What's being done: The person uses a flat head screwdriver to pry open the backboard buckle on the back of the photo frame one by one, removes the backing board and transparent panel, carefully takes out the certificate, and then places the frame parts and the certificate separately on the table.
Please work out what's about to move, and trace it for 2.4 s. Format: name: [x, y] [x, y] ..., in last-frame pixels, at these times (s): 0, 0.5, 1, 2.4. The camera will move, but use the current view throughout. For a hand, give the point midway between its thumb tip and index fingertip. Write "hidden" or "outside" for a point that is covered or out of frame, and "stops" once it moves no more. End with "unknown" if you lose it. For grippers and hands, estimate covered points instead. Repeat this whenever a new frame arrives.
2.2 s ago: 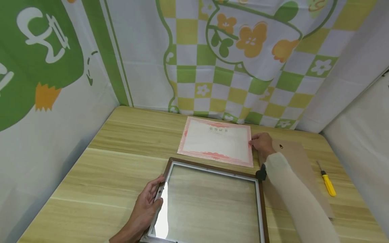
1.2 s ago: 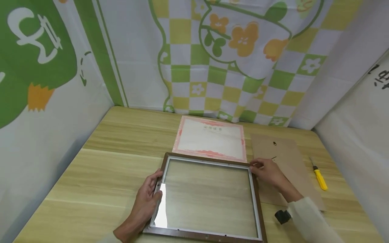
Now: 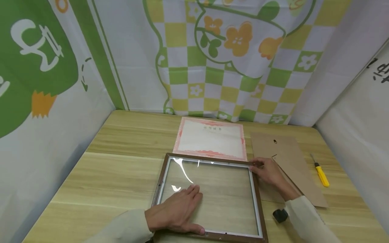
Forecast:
transparent panel: [207, 196] [206, 195] [205, 149] hidden
left hand: [198, 211] [196, 208] [154, 149] unknown

